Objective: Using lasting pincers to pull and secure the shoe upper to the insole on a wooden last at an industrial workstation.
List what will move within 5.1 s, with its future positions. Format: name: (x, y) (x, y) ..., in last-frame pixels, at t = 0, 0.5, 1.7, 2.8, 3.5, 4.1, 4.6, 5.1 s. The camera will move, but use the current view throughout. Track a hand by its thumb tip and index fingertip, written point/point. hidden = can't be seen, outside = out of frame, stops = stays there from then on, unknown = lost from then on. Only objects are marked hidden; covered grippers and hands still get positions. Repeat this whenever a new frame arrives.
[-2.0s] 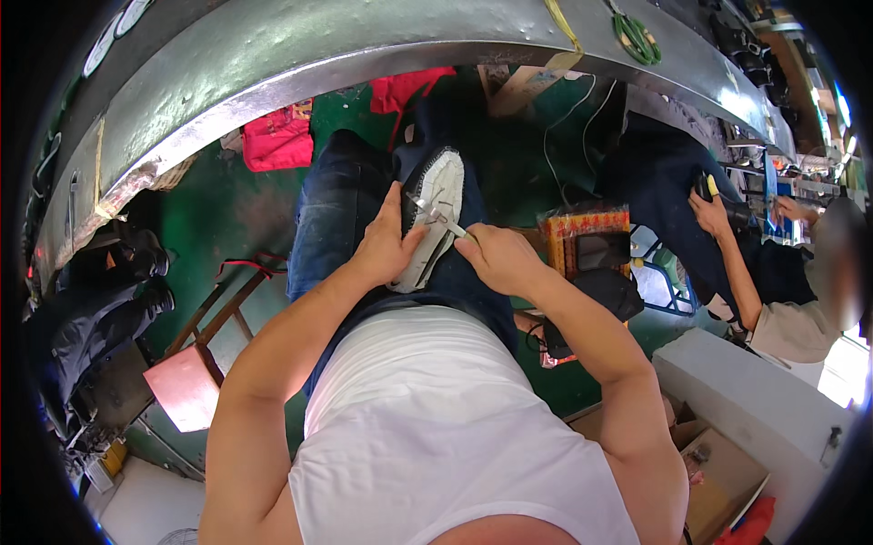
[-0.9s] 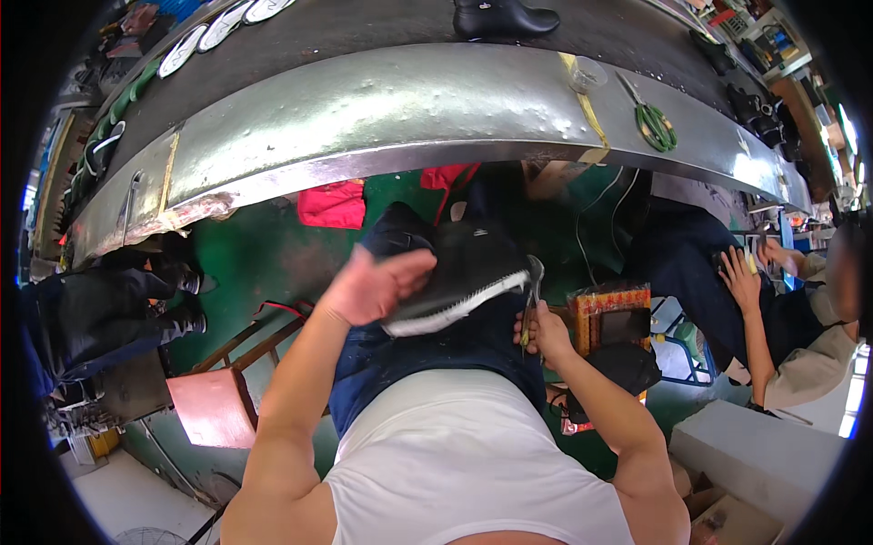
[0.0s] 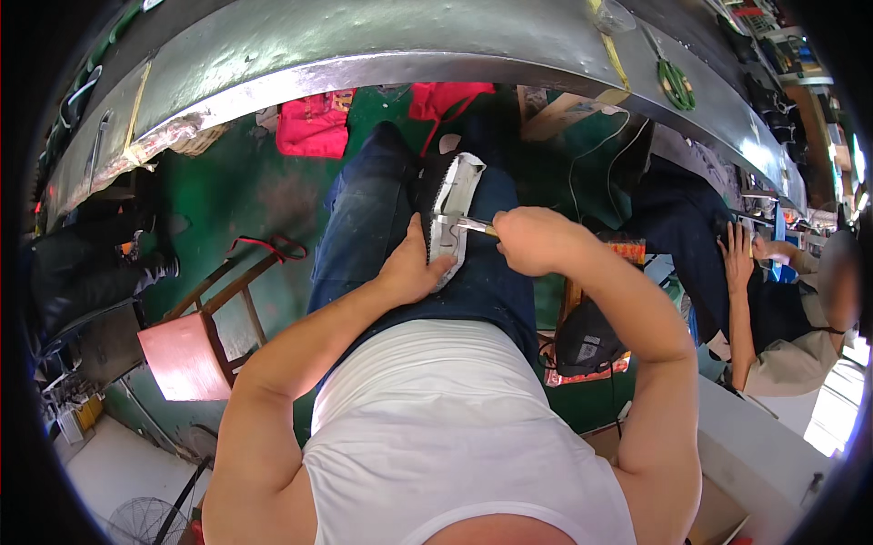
metal lasting pincers: (471, 225) (454, 236) (460, 187) (473, 187) (518, 24) (523, 45) (532, 79) (523, 57)
black boot on last with white insole: (446, 215) (436, 207) (438, 217) (433, 233) outside outside stops
left hand: (449, 261)/(412, 215) (402, 188)/(408, 190) (432, 231)/(418, 193) (423, 295)/(411, 200) outside outside outside outside
right hand: (508, 253)/(513, 243) (461, 256)/(469, 243) (473, 203)/(489, 209) (454, 220)/(458, 223) (538, 44)/(558, 28) (538, 61)/(554, 39) (557, 98)/(564, 61) (542, 74)/(557, 49)

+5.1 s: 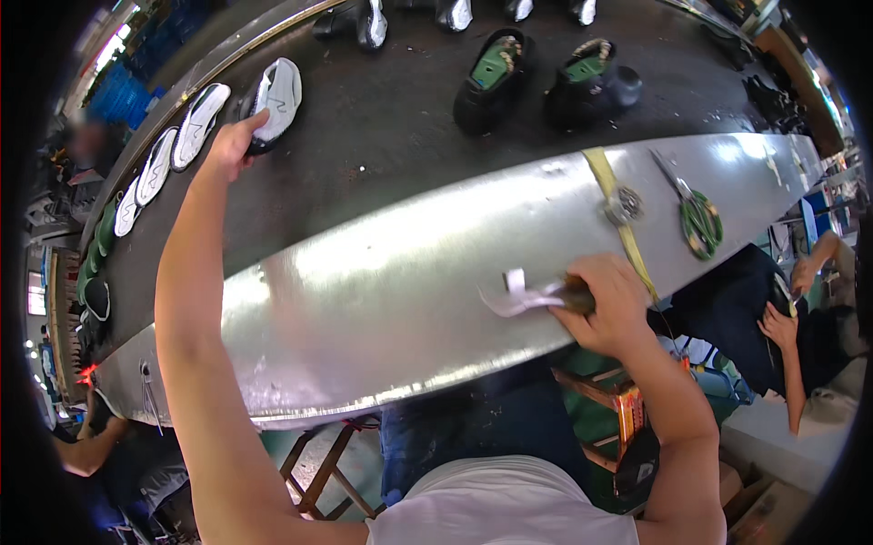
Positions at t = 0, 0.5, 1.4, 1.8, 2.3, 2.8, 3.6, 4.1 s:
metal lasting pincers: (539, 296) (543, 283) (517, 450) (501, 466) (490, 439) (470, 408) (500, 408) (525, 413)
black boot on last with white insole: (273, 104) (462, 480) (491, 483) (470, 510) (462, 503) (477, 504) (492, 496) (494, 462)
left hand: (263, 110)/(260, 131) (457, 495)/(387, 426) (470, 423)/(465, 390) (448, 455)/(441, 429) (433, 447)/(434, 423) (475, 511)/(465, 486) (492, 495)/(458, 465) (473, 445)/(478, 428)
right hand: (562, 307)/(573, 274) (559, 303)/(581, 273) (525, 479)/(524, 476) (509, 488)/(513, 489) (498, 458)/(497, 444) (477, 432)/(475, 431) (493, 436)/(488, 430) (506, 440)/(508, 426)

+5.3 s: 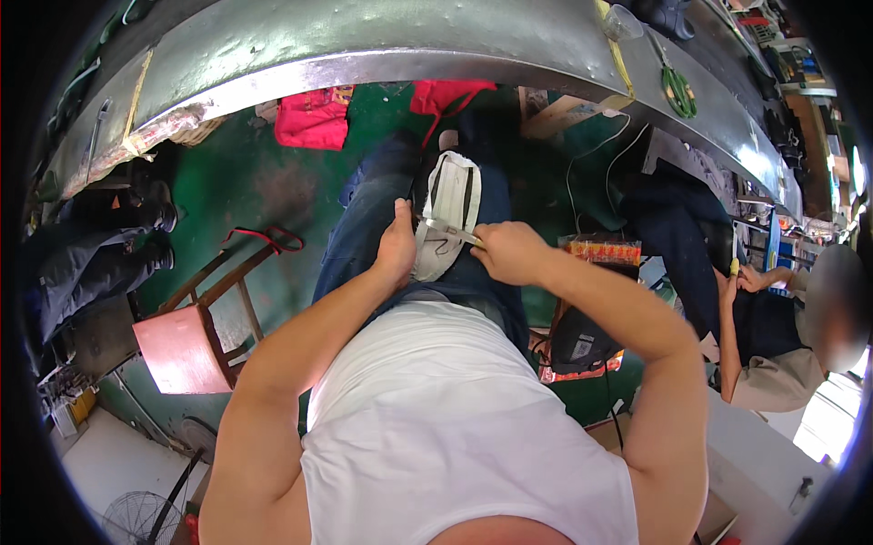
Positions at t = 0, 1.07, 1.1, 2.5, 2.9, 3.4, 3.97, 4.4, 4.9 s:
metal lasting pincers: (457, 234) (490, 216) (493, 210) (542, 225) (479, 255) (458, 254) (483, 241) (567, 179) (526, 204)
black boot on last with white insole: (446, 215) (446, 215) (447, 215) (432, 205) (395, 229) (393, 227) (395, 226) (399, 215) (450, 262)
left hand: (400, 199)/(412, 203) (431, 230)/(440, 193) (430, 229)/(439, 192) (402, 234)/(401, 151) (380, 252)/(389, 198) (382, 252)/(390, 197) (382, 251)/(391, 197) (334, 227)/(385, 170) (361, 302)/(410, 256)
right hand: (476, 256)/(484, 247) (499, 240)/(510, 237) (501, 236)/(514, 237) (534, 253)/(533, 249) (501, 289)/(495, 277) (518, 264)/(512, 241) (528, 258)/(529, 245) (554, 196)/(552, 202) (512, 238)/(510, 231)

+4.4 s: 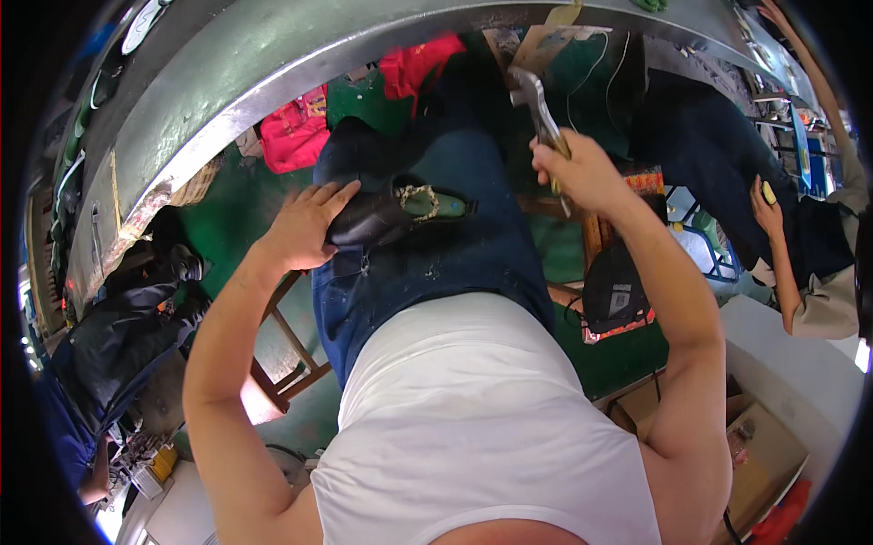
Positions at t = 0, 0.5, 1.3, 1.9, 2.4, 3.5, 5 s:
metal lasting pincers: (544, 125) (511, 165) (506, 205) (480, 219) (457, 211) (463, 191) (453, 202)
black boot on last with white insole: (386, 214) (439, 250) (437, 192) (452, 198) (434, 196) stops
left hand: (328, 244)/(356, 176) (355, 315)/(390, 258) (440, 214)/(424, 170) (435, 223)/(430, 221) (409, 196)/(409, 175) (428, 203)/(397, 162) (438, 229)/(401, 176)
right hand: (535, 147)/(537, 155) (505, 205)/(503, 198) (514, 244)/(512, 239) (502, 245)/(498, 222) (474, 235)/(487, 230) (466, 212)/(473, 223) (466, 215)/(482, 215)

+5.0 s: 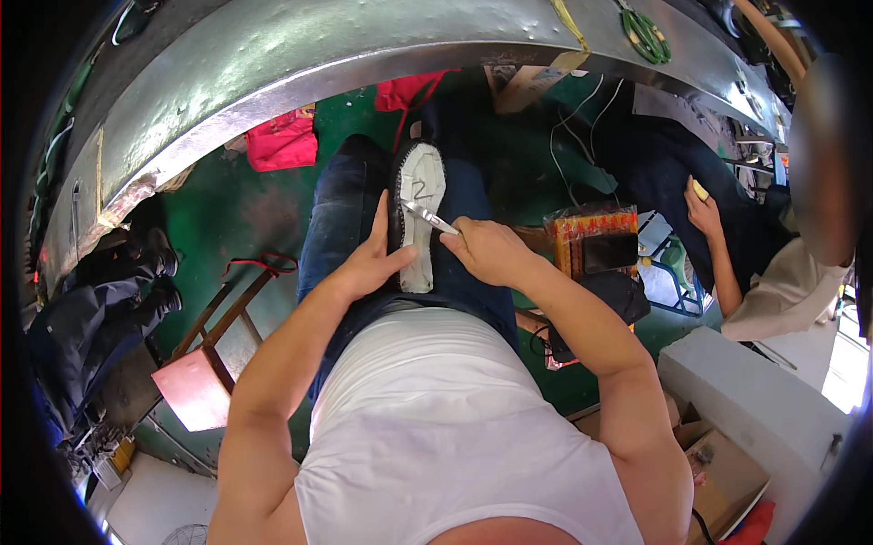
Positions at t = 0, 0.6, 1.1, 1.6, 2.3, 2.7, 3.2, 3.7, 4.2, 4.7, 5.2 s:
metal lasting pincers: (434, 221) (467, 206) (465, 18) (465, 23) (463, 20) (463, 6) (505, 143) (505, 192) (412, 247) (412, 224) (408, 238)
black boot on last with white insole: (416, 215) (406, 205) outside outside outside outside outside outside outside hidden hidden
black boot on last with white insole: hidden hidden outside outside outside (203, 113) (411, 258) (391, 231) (357, 262) (358, 256) (361, 255)
left hand: (416, 246)/(384, 189) (402, 172)/(406, 170) outside outside outside (245, 214)/(231, 144) (450, 250)/(426, 182) (412, 192)/(411, 133) (352, 223)/(338, 168) (348, 212)/(342, 174) (350, 219)/(345, 180)
right hand: (445, 235)/(460, 235) (472, 231)/(474, 239) (480, 39)/(506, 17) (480, 37)/(501, 11) (475, 35)/(498, 13) (483, 17)/outside (506, 166)/(504, 175) (492, 227)/(488, 213) (419, 285)/(408, 276) (418, 252)/(421, 255) (426, 265)/(429, 246)

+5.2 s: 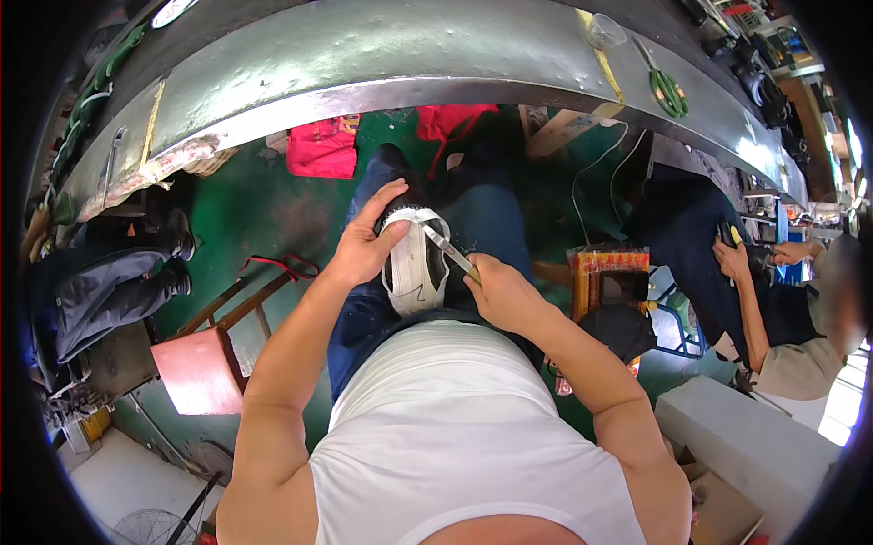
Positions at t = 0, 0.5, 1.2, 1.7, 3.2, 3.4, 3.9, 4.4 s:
metal lasting pincers: (453, 253) (468, 225) (531, 232) (538, 248) (502, 246) (502, 254) (498, 253) (543, 265)
black boot on last with white insole: (413, 259) (419, 257) (456, 232) (457, 249) (477, 248) (473, 248) (473, 231) (448, 226)
left hand: (404, 227)/(405, 191) (413, 216)/(410, 186) (424, 282)/(421, 213) (484, 206)/(465, 181) (448, 229)/(448, 221) (445, 240)/(444, 225) (460, 256)/(443, 213) (444, 176)/(453, 187)
right hand: (467, 280)/(470, 264) (468, 269)/(468, 267) (526, 246)/(521, 261) (531, 275)/(524, 264) (537, 278)/(557, 270) (535, 266)/(540, 254) (518, 259)/(516, 245) (541, 297)/(536, 292)

